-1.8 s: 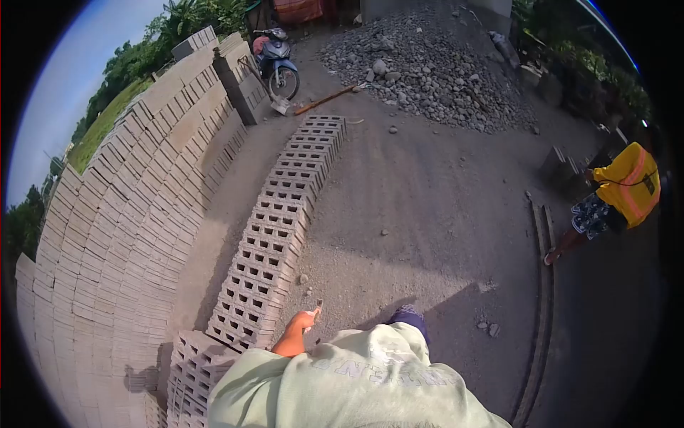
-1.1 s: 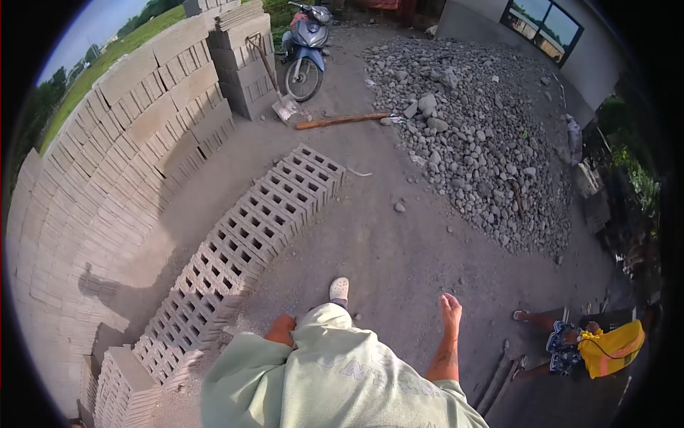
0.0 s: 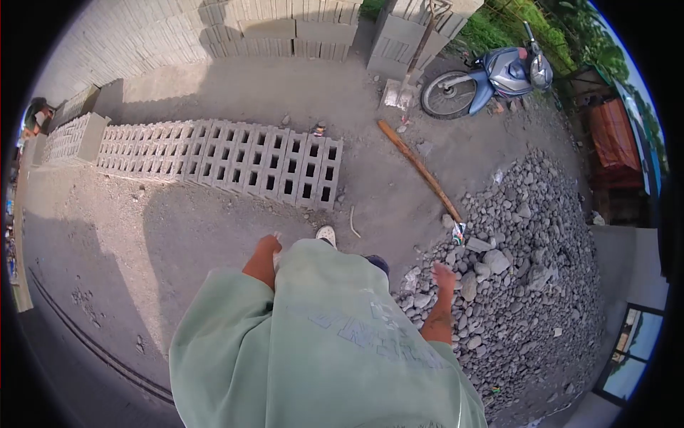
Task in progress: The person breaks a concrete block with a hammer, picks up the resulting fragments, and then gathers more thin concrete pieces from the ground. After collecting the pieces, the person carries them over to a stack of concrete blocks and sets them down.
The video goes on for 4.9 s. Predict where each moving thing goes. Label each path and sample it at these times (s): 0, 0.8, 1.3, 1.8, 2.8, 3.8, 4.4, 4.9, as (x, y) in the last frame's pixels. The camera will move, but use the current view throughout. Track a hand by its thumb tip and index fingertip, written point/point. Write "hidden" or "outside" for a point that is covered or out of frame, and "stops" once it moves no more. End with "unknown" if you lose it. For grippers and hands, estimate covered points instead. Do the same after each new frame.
orange-handled claw hammer: hidden (309, 264) (332, 241) (334, 215) (310, 244) (296, 235) (276, 242) (281, 236)
left hand: (275, 248)/(274, 247) (323, 254)/(314, 259) (336, 236)/(336, 238) (341, 217)/(342, 220) (314, 239)/(316, 242) (302, 226)/(303, 229) (279, 230)/(280, 232) (290, 228)/(289, 229)
right hand: (436, 263)/(434, 268) (363, 191)/(365, 182) (325, 213)/(330, 200) (332, 195)/(334, 190) (307, 207)/(310, 194) (289, 197)/(292, 187) stops

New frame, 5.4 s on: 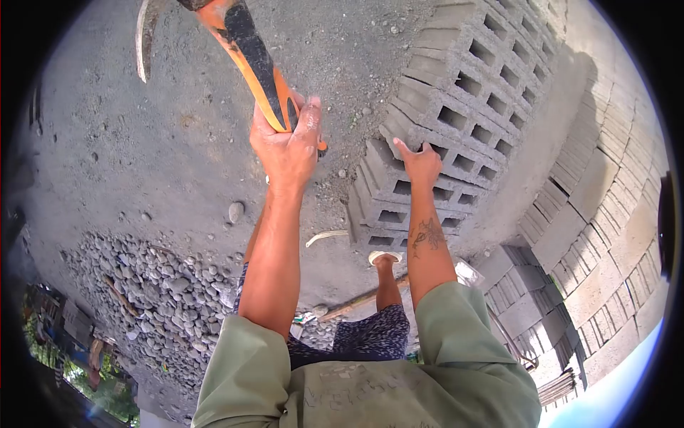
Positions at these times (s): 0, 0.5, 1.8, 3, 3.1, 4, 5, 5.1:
orange-handled claw hammer: (254, 66) (356, 124) (380, 105) (356, 43) (357, 15) outside (431, 8) (429, 6)
gray hollow concrete block: hidden hidden (501, 64) (501, 64) (497, 65) (507, 43) hidden hidden
gray hollow concrete block: hidden hidden hidden hidden hidden (530, 2) (510, 31) (512, 29)
left hand: (318, 107)/(304, 105) (353, 144)/(346, 141) (364, 125)/(360, 124) (363, 72)/(358, 71) (365, 48)/(362, 47) (370, 22)/(362, 23) (418, 23)/(410, 23) (421, 21)/(412, 21)
right hand: (398, 143)/(421, 150) (415, 165)/(430, 176) (439, 135)/(452, 148) (467, 47)/(485, 63) (448, 37)/(469, 51) (508, 41)/(520, 59) (490, 28)/(503, 47) (494, 25)/(506, 44)

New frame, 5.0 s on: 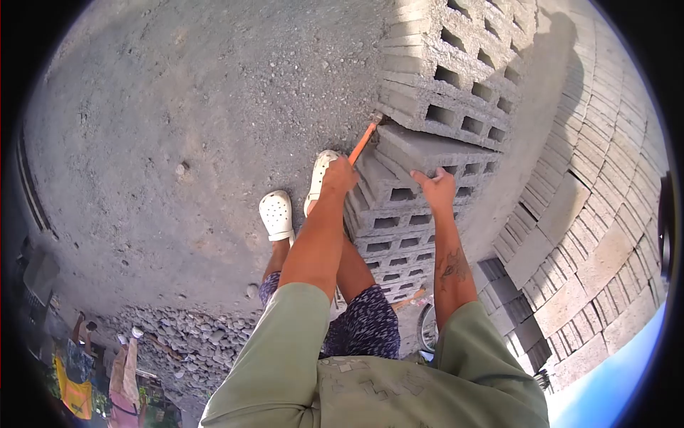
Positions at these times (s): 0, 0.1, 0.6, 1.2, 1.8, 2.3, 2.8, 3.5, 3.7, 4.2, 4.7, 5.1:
orange-handled claw hammer: (362, 143) (359, 147) (324, 96) (318, 92) (371, 112) (312, 56) (326, 57) (383, 46) (322, 39) (345, 47) (346, 17) outside
gray hollow concrete block: (462, 121) (462, 121) (461, 121) (459, 127) (459, 125) (468, 99) hidden hidden hidden hidden hidden hidden
gray hollow concrete block: hidden hidden (478, 86) (468, 86) (467, 85) (477, 69) (477, 69) hidden hidden hidden hidden hidden
gray hollow concrete block: hidden hidden hidden hidden hidden (483, 36) (481, 40) (478, 49) (480, 49) (488, 52) (497, 35) hidden
gray hollow concrete block: hidden hidden hidden hidden hidden hidden (487, 15) (475, 6) (478, 2) outside outside outside
left hand: (350, 174)/(344, 169) (350, 178)/(343, 174) (337, 136)/(327, 135) (344, 118)/(340, 117) (367, 145)/(359, 142) (331, 92)/(326, 89) (332, 91)/(324, 91) (375, 70)/(369, 71) (374, 57)/(373, 56) (371, 75)/(367, 74) (384, 45)/(381, 46) (370, 14)/(365, 14)
right hand: (414, 173)/(430, 180) (416, 174)/(432, 179) (403, 110)/(424, 119) (430, 124)/(446, 139) (445, 127)/(455, 134) (474, 96)/(488, 97) (421, 31)/(445, 42) (451, 49)/(468, 65) (454, 50)/(474, 64) (450, 51)/(470, 70) (498, 37)/(502, 49) (419, 33)/(443, 44)

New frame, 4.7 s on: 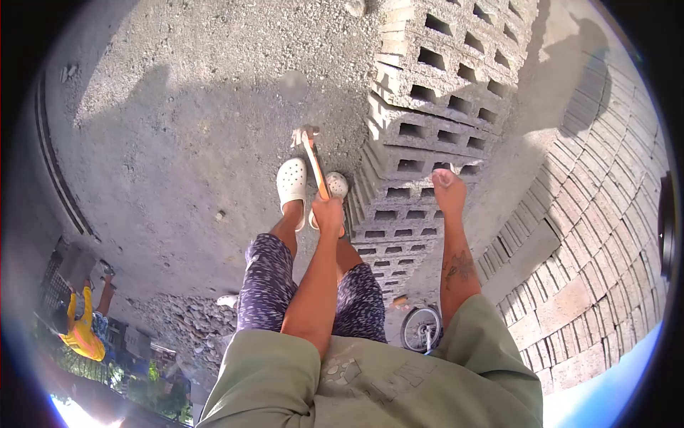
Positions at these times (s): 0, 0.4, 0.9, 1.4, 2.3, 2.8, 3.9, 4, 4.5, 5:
orange-handled claw hammer: (316, 168) (324, 131) (351, 160) (351, 153) (359, 159) (324, 135) (332, 97) (314, 94) (331, 70) (334, 35)
gray hollow concrete block: (440, 135) (440, 135) (408, 157) (407, 158) (416, 163) (414, 158) hidden hidden hidden hidden
gray hollow concrete block: (453, 102) (453, 102) (453, 102) (453, 102) (453, 102) (420, 121) (431, 96) (429, 93) (429, 94) hidden
left hand: (337, 196)/(337, 191) (333, 160)/(330, 160) (347, 183)/(345, 183) (350, 180)/(348, 178) (360, 182)/(358, 183) (341, 162)/(337, 161) (338, 125)/(336, 125) (335, 119)/(332, 119) (346, 100)/(329, 92) (344, 58)/(341, 61)
right hand: (429, 173)/(436, 175) (372, 163)/(395, 162) (396, 176)/(408, 182) (395, 175)/(413, 188) (399, 175)/(415, 186) (395, 123)/(411, 125) (407, 106)/(423, 118) (407, 104)/(424, 114) (394, 54)/(421, 65) (414, 68)/(434, 80)

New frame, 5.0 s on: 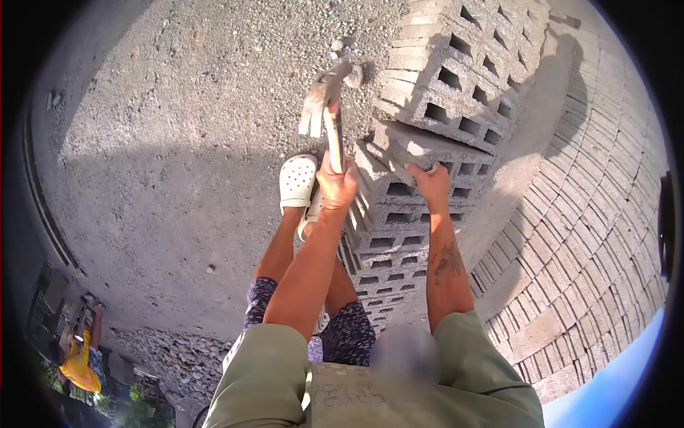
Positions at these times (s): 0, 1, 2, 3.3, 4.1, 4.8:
orange-handled claw hammer: (335, 134) (336, 87) (336, 69) (378, 34) (364, 25) outside
gray hollow concrete block: (460, 121) (459, 120) (453, 101) hidden hidden hidden
left hand: (344, 163)/(340, 165) (348, 124)/(337, 122) (350, 105)/(343, 111) (397, 66)/(389, 66) (361, 45)/(357, 48) outside
right hand: (408, 167)/(424, 173) (403, 109)/(423, 121) (436, 71)/(454, 83) (440, 28)/(460, 43) (458, 48)/(471, 63) (458, 13)/(478, 33)

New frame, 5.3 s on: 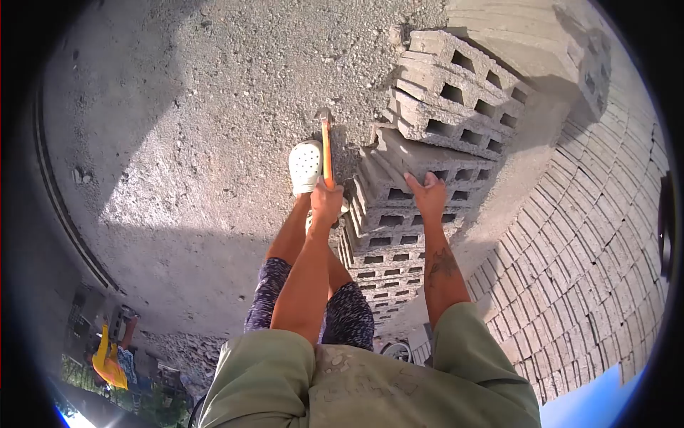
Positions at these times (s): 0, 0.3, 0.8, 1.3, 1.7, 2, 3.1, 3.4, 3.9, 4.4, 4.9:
orange-handled claw hammer: (326, 155) (345, 141) (323, 28) (364, 121) (316, 39) (302, 38) outside (393, 87) (395, 78) (405, 64) (311, 19)
gray hollow concrete block: (461, 132) (461, 132) (452, 134) (455, 127) (454, 125) (448, 129) (448, 127) hidden hidden hidden hidden
gray hollow concrete block: hidden (473, 105) (473, 105) (473, 105) (473, 105) (473, 105) (475, 112) (483, 118) (482, 113) stops
left hand: (337, 186)/(331, 184) (365, 170)/(358, 171) (363, 66)/(352, 68) (362, 155)/(357, 156) (347, 83)/(345, 84) (338, 90)/(334, 90) outside (387, 110)/(384, 112) (385, 99)/(381, 102) (400, 88)/(399, 91) (345, 54)/(341, 53)
right hand: (407, 180)/(424, 184) (426, 168)/(443, 166) (421, 137)/(437, 146) (429, 140)/(444, 151) (420, 142)/(440, 142) (404, 133)/(420, 147) (425, 97)/(445, 109) (451, 104)/(461, 114) (446, 99)/(463, 115) (451, 102)/(466, 118) (469, 116)/(477, 118)

